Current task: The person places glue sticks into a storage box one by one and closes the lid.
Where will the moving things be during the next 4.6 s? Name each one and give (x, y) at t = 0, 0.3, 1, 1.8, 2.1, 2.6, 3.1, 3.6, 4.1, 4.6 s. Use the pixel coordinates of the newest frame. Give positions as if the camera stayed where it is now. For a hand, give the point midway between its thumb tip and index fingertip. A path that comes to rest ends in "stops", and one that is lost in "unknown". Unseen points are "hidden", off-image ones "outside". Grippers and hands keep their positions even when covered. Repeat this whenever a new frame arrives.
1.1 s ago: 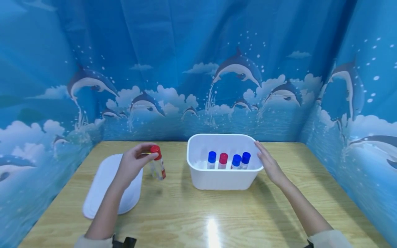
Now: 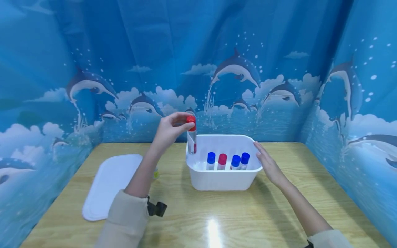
red-capped glue stick: (192, 135) (197, 142) (199, 160) (200, 164) stops
yellow-capped glue stick: (156, 174) (156, 174) (156, 174) (156, 174) (156, 174) (156, 174) (156, 174) (156, 174) (156, 174) (151, 165)
left hand: (192, 120) (198, 128) (201, 151) (203, 159) (203, 161) (202, 162) (202, 162) (191, 147) (153, 144) (149, 154)

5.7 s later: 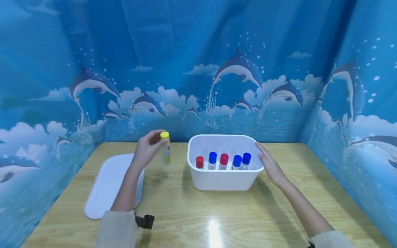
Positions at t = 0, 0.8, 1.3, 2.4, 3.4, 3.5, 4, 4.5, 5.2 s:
yellow-capped glue stick: (166, 147) (189, 128) (198, 139) (198, 151) stops
left hand: (166, 134) (191, 114) (199, 127) (199, 145) (199, 151) stops

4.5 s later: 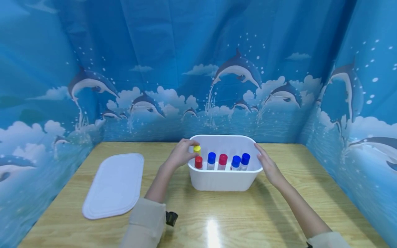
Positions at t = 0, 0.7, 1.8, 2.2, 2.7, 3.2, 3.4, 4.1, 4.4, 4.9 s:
left hand: (198, 150) (199, 149) (96, 177) (88, 193) unknown

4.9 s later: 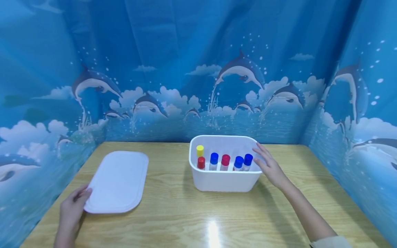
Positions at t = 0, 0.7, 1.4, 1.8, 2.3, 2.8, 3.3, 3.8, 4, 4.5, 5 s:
white box lid: (118, 181) (130, 173) (139, 162) (144, 151) (153, 140) (168, 121) (208, 115) (225, 144) (226, 143) (229, 147) (228, 148)
left hand: (86, 187) (100, 173) (109, 158) (111, 146) (122, 137) (140, 121) (184, 135) (206, 162) (207, 161) (190, 144) (191, 146)
right hand: (253, 154) (253, 155) (253, 155) (253, 155) (253, 155) (253, 155) (260, 135) (262, 134) (263, 140) (264, 145) (265, 146)

